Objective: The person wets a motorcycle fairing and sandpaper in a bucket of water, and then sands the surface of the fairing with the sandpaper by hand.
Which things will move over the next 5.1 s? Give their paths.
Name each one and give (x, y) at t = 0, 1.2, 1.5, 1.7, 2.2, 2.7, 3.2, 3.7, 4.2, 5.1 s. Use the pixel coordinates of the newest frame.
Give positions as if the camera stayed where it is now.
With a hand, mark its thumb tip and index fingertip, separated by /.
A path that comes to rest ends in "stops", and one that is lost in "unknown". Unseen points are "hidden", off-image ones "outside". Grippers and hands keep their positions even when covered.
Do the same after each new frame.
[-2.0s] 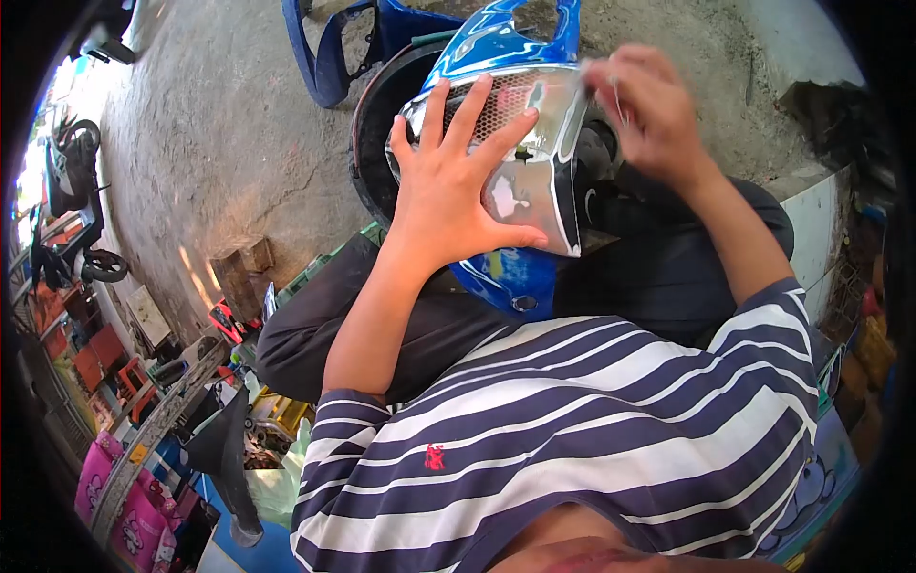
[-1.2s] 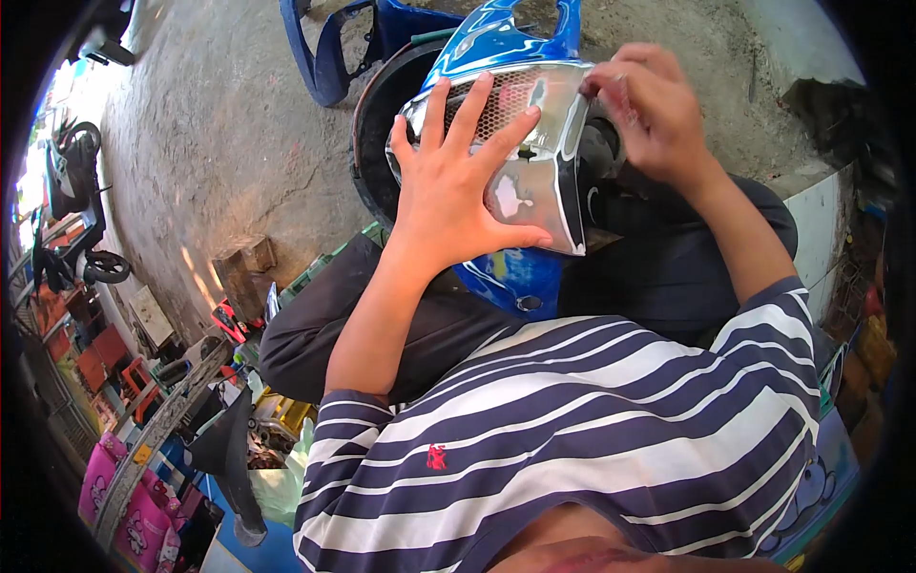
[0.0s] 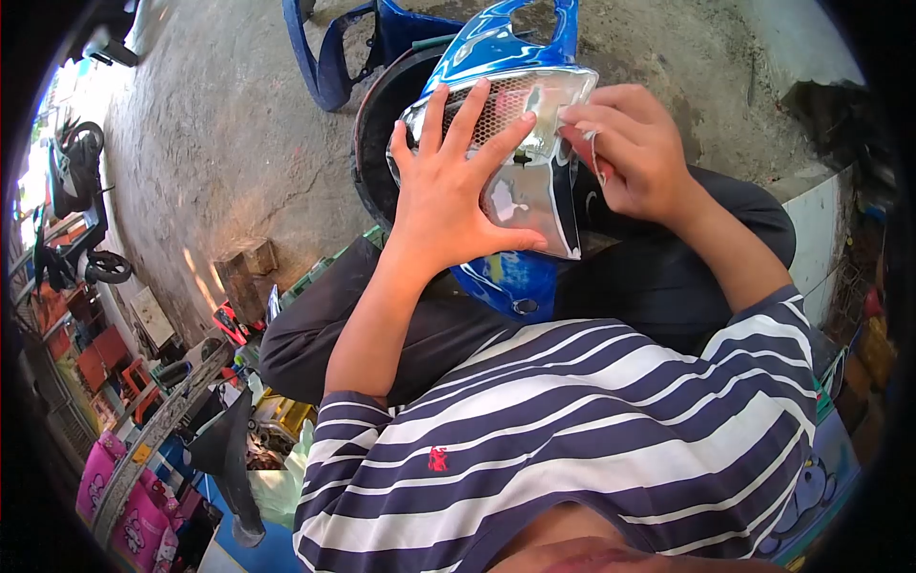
folded reddish-brown sandpaper: (585, 145) (595, 110) (600, 104) (584, 143) (597, 118) (610, 104) (597, 118) (621, 88) (571, 165) (570, 166)
right hand: (593, 141)/(575, 124) (596, 114)/(583, 98) (600, 110)/(585, 92) (589, 132)/(574, 117) (597, 118)/(577, 101) (614, 111)/(588, 93) (593, 115)/(578, 103) (617, 93)/(606, 84) (570, 155)/(559, 157) (564, 166)/(556, 159)

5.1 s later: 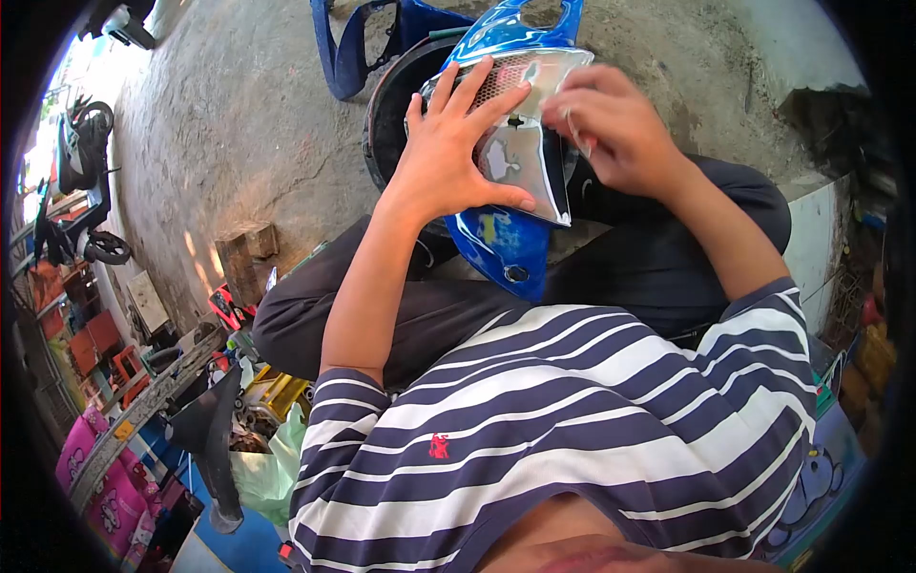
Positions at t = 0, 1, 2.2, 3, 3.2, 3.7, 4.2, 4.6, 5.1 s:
blue and chrome motorcycle fairing: (502, 113) (521, 118) (515, 115) (514, 128) (501, 130) (501, 119) (460, 103) (411, 72) (443, 87)
folded reddish-brown sandpaper: (571, 129) (583, 140) (565, 160) (559, 180) (547, 156) (543, 114) (555, 51) outside (567, 69)
left hand: (525, 208)/(527, 90) (548, 210)/(550, 99) (543, 210)/(528, 80) (528, 173)/(529, 76) (517, 172)/(506, 64) (565, 163)/(493, 75) (439, 157)/(419, 108) (383, 114)/(430, 59) (442, 139)/(439, 90)
right hand: (565, 130)/(558, 122) (582, 124)/(569, 110) (568, 151)/(556, 144) (562, 177)/(564, 166) (547, 156)/(546, 146) (556, 110)/(527, 89) (559, 48)/(533, 27) (561, 8)/outside (563, 84)/(546, 63)

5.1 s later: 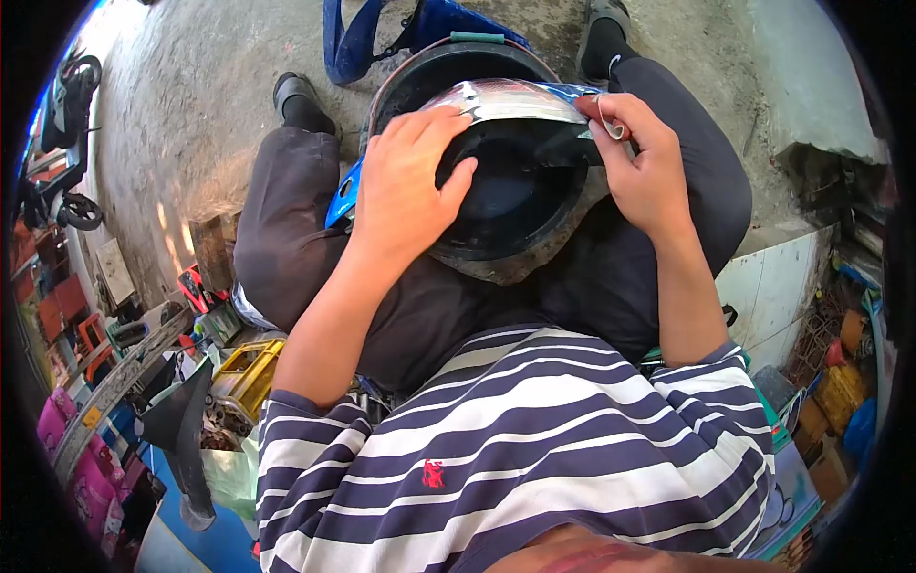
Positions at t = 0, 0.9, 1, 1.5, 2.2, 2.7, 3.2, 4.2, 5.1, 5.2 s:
blue and chrome motorcycle fairing: (469, 109) (444, 120) (451, 142) (469, 164) (478, 208) (505, 230) (481, 193) stops
folded reddish-brown sandpaper: (604, 116) (597, 120) (601, 124) (639, 159) (649, 165) (650, 168) (618, 151) (563, 219) (536, 245) (577, 212)
left hand: (458, 165)/(465, 112) (418, 174)/(434, 134) (434, 191)/(451, 157) (456, 218)/(483, 191) (506, 242)/(487, 169) (526, 279)/(503, 195) (507, 262)/(478, 175) (509, 215)/(494, 147) unknown
right hand: (595, 129)/(584, 105) (592, 128)/(575, 112) (590, 136)/(575, 120) (631, 158)/(625, 135) (643, 164)/(642, 141) (645, 170)/(644, 147) (610, 151)/(609, 128) (562, 219)/(564, 208) (537, 248)/(530, 230) (568, 213)/(570, 194)

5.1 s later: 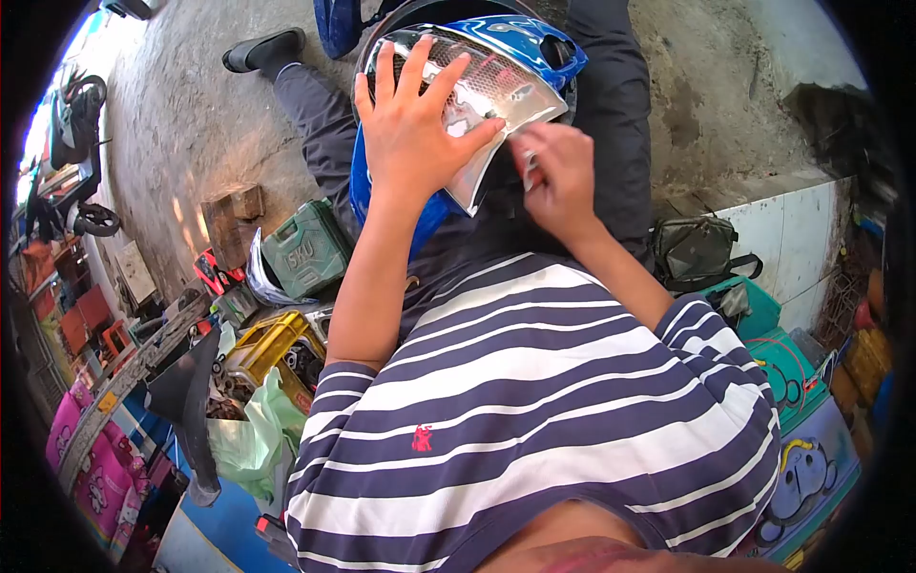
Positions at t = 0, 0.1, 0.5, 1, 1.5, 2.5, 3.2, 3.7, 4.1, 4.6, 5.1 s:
folded reddish-brown sandpaper: (525, 158) (568, 127) (524, 162) (521, 161) (552, 143) (560, 134) (544, 143) (570, 126) (534, 153) (566, 126) (516, 155)
right hand: (528, 164)/(515, 139) (559, 130)/(556, 108) (524, 162)/(513, 142) (519, 157)/(511, 144) (542, 141)/(537, 120) (549, 124)/(548, 112) (542, 141)/(531, 118) (556, 126)/(554, 103) (523, 143)/(518, 131) (559, 116)/(555, 105) (505, 147)/(500, 130)

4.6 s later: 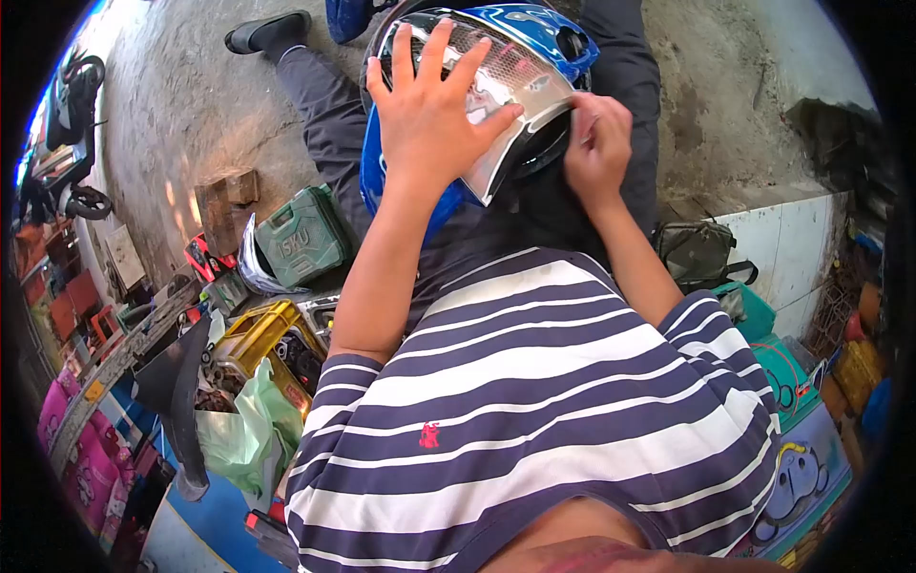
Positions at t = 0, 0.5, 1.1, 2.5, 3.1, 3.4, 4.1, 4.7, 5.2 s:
folded reddish-brown sandpaper: (582, 123) (533, 148) (545, 149) (563, 143) (542, 151) (544, 142) (565, 122) (558, 124) (569, 120)
right hand: (575, 112)/(573, 101) (521, 140)/(519, 122) (532, 139)/(532, 125) (551, 130)/(552, 117) (533, 139)/(534, 136) (546, 139)/(542, 127) (565, 122)/(563, 108) (560, 126)/(557, 108) (567, 117)/(567, 98)

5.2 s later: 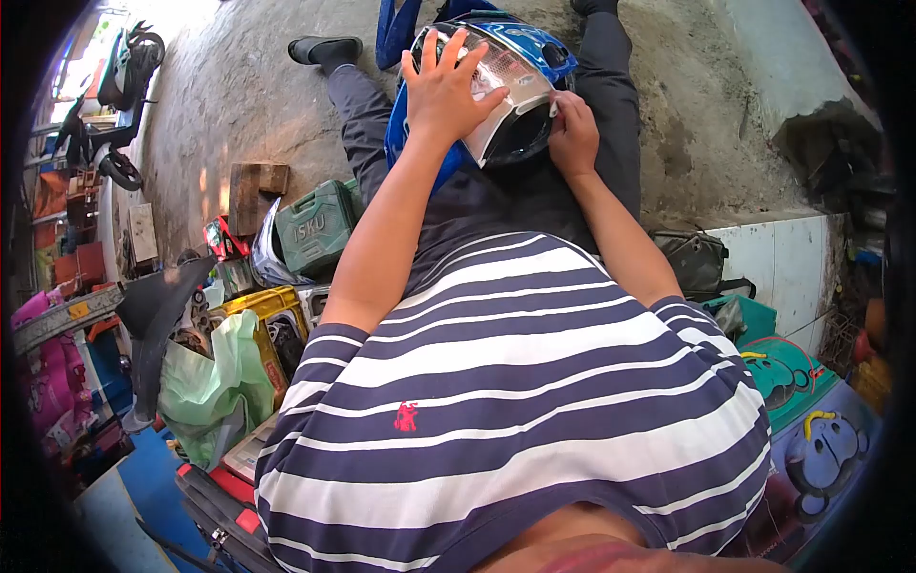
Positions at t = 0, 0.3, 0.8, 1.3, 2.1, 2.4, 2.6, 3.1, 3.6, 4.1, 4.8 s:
folded reddish-brown sandpaper: (554, 112) (548, 115) (554, 112) (546, 117) (524, 131) (518, 130) (545, 121) (537, 125) (540, 118) (543, 123) (554, 114)
right hand: (553, 111)/(551, 92) (545, 118)/(541, 98) (547, 117)/(542, 98) (544, 117)/(537, 98) (536, 130)/(526, 108) (527, 133)/(516, 110) (542, 125)/(537, 102) (542, 126)/(532, 103) (544, 121)/(535, 100) (543, 122)/(533, 99) (555, 112)/(550, 94)

